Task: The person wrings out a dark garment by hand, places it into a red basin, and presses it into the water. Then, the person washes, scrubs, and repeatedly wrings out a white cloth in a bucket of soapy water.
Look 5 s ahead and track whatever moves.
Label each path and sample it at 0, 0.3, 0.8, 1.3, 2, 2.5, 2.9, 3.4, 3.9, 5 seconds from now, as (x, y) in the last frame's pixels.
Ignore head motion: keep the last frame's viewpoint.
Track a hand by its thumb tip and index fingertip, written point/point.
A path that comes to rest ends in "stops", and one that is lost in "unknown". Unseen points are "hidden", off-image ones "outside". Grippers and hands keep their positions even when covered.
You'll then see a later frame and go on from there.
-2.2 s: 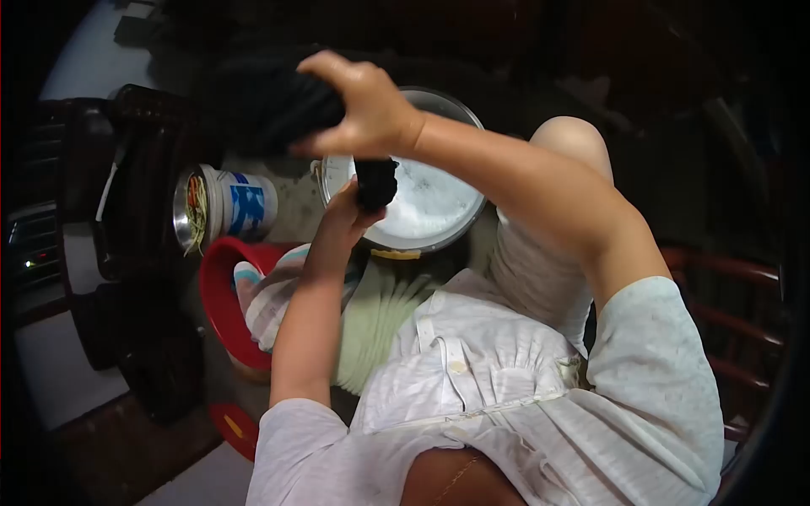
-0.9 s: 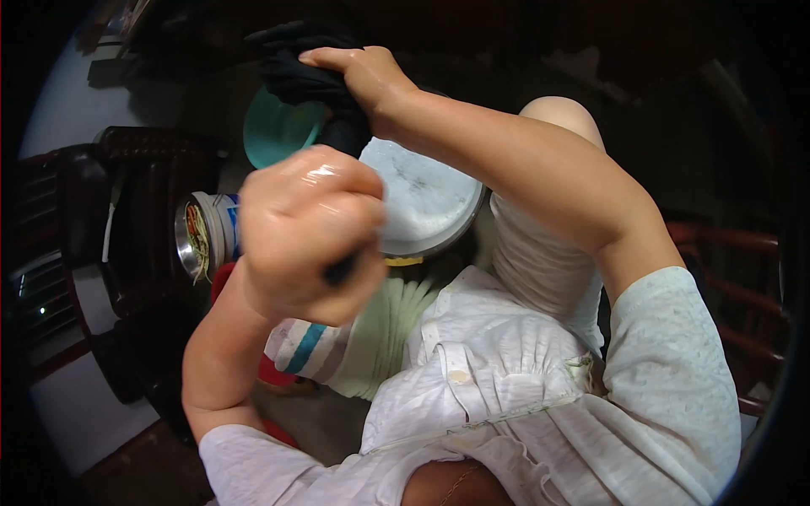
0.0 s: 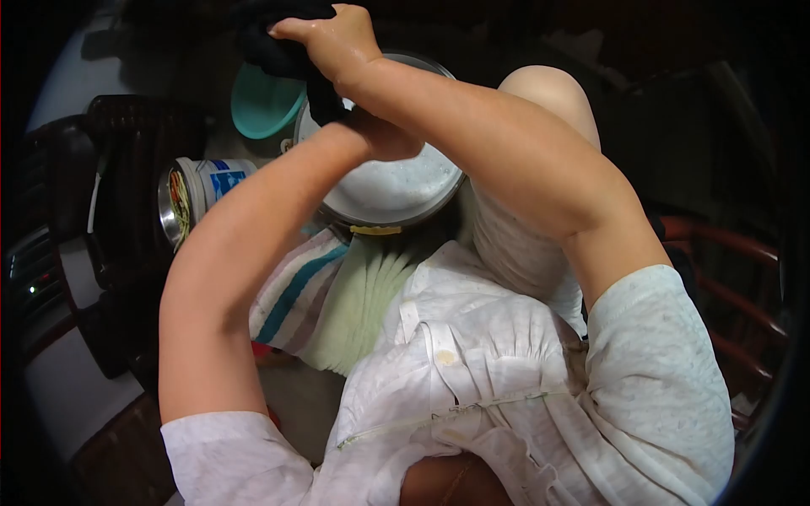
dark garment: (304, 66) (305, 80) (288, 85) (301, 62) (147, 106) (162, 98) (205, 115) (153, 209) (137, 343) (250, 265)
left hand: (418, 123)/(426, 114) (412, 118)/(411, 109) (415, 111)/(406, 96) (317, 117)/(316, 108) (226, 136)/(245, 127) (232, 156)/(184, 119) (202, 146)/(191, 121) (127, 218)/(134, 180) (108, 335)/(105, 322) (274, 287)/(243, 265)
right hand: (276, 32)/(295, 26) (273, 35)/(283, 33) (258, 51)/(262, 47) (278, 33)/(289, 27) (114, 77)/(128, 47) (119, 59)/(154, 35) outside/(221, 31) (256, 137)/(238, 57) (286, 140)/(301, 119) (320, 164)/(322, 154)

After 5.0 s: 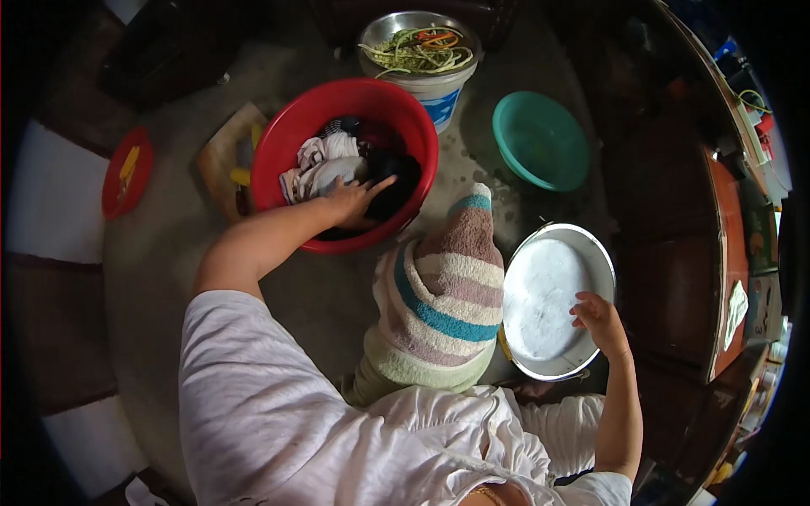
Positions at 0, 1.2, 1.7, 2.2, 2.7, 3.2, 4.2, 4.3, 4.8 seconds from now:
left hand: (374, 225)/(394, 176) (397, 199)/(408, 181) (404, 162)/(394, 129) (409, 171)/(401, 146) (357, 181)/(321, 146) (351, 193)/(321, 166) (379, 162)/(354, 129) (377, 168)/(356, 135) (390, 196)/(391, 158)
right hand: (579, 309)/(577, 299) (564, 324)/(568, 311) (559, 320)/(562, 308) (560, 318)/(563, 303) (561, 327)/(565, 311) (564, 327)/(568, 311) (566, 327)/(571, 314) (567, 326)/(572, 313) (571, 342)/(576, 326)

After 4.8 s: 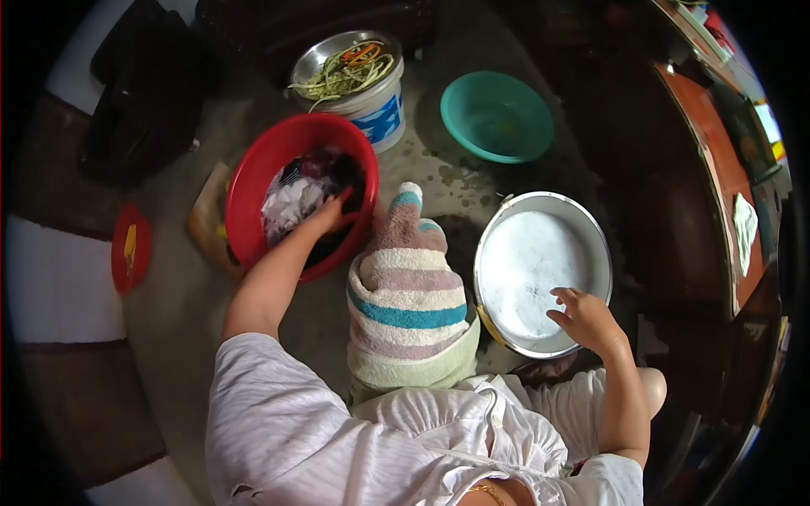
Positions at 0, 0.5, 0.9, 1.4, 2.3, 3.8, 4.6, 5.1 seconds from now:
white cloth with blue trim: (744, 228) (744, 228) (744, 228) (744, 228) (616, 258) (529, 266) (553, 268) (542, 270)
left hand: (353, 214)/(346, 180) (406, 109)/(404, 105) (574, 317)/(582, 293) (566, 315)/(577, 291) (619, 279)/(618, 272) (505, 267)/(496, 261) (543, 246)/(553, 260) (531, 247)/(541, 255)
right hand: (553, 314)/(557, 295) (591, 299)/(594, 283) (586, 291)/(594, 271) (725, 240)/(732, 235) (689, 250)/(682, 243) (544, 277)/(546, 279) (537, 271)/(540, 275) (582, 253)/(578, 261)

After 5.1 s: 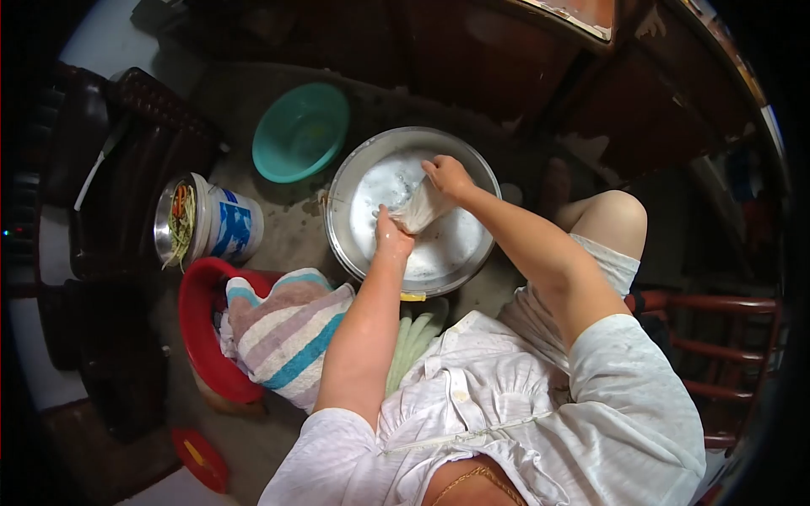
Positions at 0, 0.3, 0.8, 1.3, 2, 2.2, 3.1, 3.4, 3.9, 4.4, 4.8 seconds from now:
white cloth with blue trim: (420, 206) (414, 232) (416, 211) (416, 200) (411, 208) (420, 226) (416, 230) (431, 205) (419, 196) (400, 200) (408, 214)
left hand: (385, 204)/(405, 197) (372, 210)/(407, 193) (367, 207)/(409, 191) (366, 203)/(409, 186) (360, 198)/(412, 175) (368, 203)/(413, 187) (353, 196)/(409, 187) (375, 205)/(409, 205) (377, 210)/(391, 207) (373, 205)/(398, 199) (387, 214)/(389, 204)
right hand: (427, 162)/(436, 169) (395, 209)/(403, 212) (513, 170)/(517, 165) (486, 211)/(491, 206) (419, 190)/(416, 194) (410, 193)/(410, 186) (414, 173)/(404, 190) (431, 140)/(424, 149) (432, 136)/(427, 147) (403, 220)/(398, 209) (498, 124)/(492, 124)

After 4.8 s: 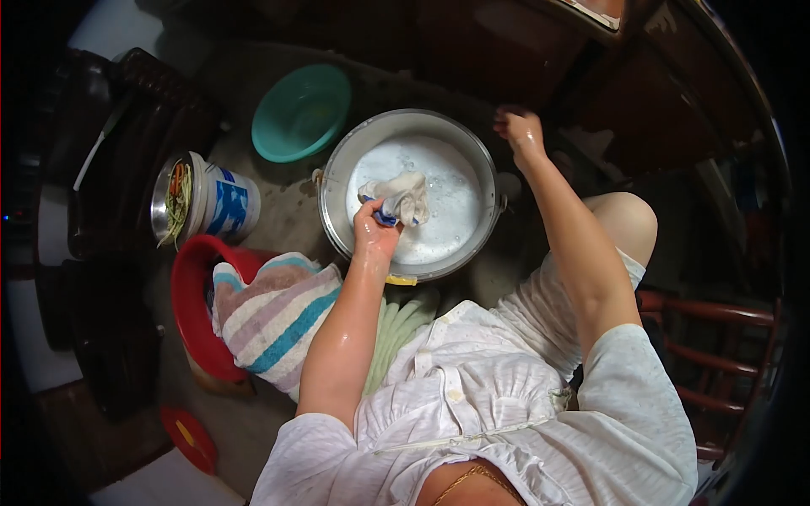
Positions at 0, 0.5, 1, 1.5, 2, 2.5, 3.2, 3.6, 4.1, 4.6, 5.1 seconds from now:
white cloth with blue trim: (399, 200) (400, 192) (396, 196) (408, 196) (402, 197) (370, 183) (389, 188) (401, 201) (391, 202) (394, 222) hidden
small piece of soap: hidden hidden hidden (439, 136) (405, 157) (409, 169) hidden hidden hidden hidden hidden
left hand: (379, 198)/(383, 188) (379, 193)/(391, 175) (390, 192)/(399, 183) (405, 204)/(407, 177) (412, 217)/(412, 182) (369, 193)/(377, 164) (374, 181)/(381, 173) (390, 194)/(399, 183) (367, 190)/(385, 185) (382, 195)/(397, 186) (371, 198)/(393, 190)
right hand: (502, 110)/(496, 109) (487, 193)/(490, 191) (498, 187)/(500, 183) (433, 122)/(429, 123) (401, 155)/(401, 148) (403, 175)/(400, 166) (407, 154)/(398, 163) (410, 153)/(413, 161) (402, 177)/(388, 167) (387, 188)/(399, 193) (382, 202)/(395, 205)

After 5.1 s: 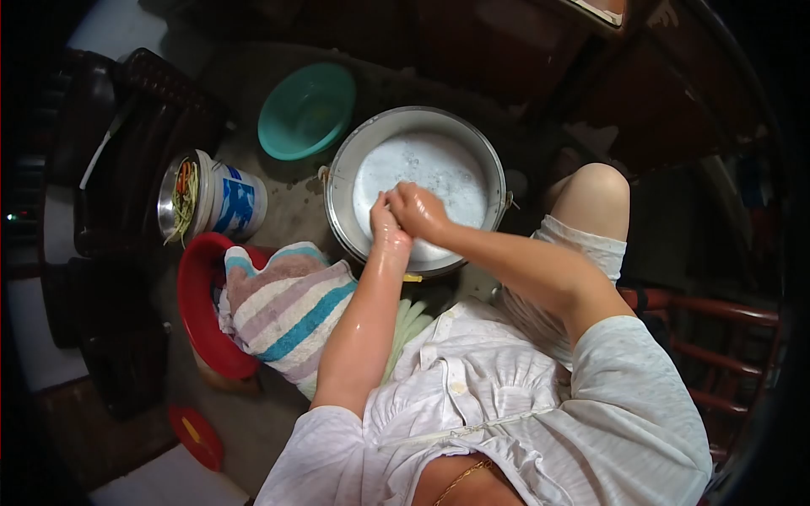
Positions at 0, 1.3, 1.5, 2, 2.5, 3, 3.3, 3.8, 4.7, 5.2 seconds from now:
white cloth with blue trim: hidden (407, 206) hidden hidden hidden hidden (415, 201) (410, 200) (400, 195) (401, 184)
left hand: (381, 192)/(402, 185) (387, 189)/(400, 187) (377, 193)/(403, 194) (384, 189)/(407, 190) (381, 175)/(401, 179) (379, 174)/(401, 182) (393, 167)/(410, 171) (375, 161)/(384, 168) (383, 178)/(403, 178) (379, 183)/(403, 179)
right hand: (392, 195)/(404, 199) (406, 172)/(404, 180) (381, 230)/(383, 229) (390, 217)/(398, 217) (374, 181)/(381, 193) (373, 190)/(386, 198) (413, 156)/(413, 175) (412, 176)/(410, 180) (402, 174)/(400, 181) (377, 194)/(391, 201)

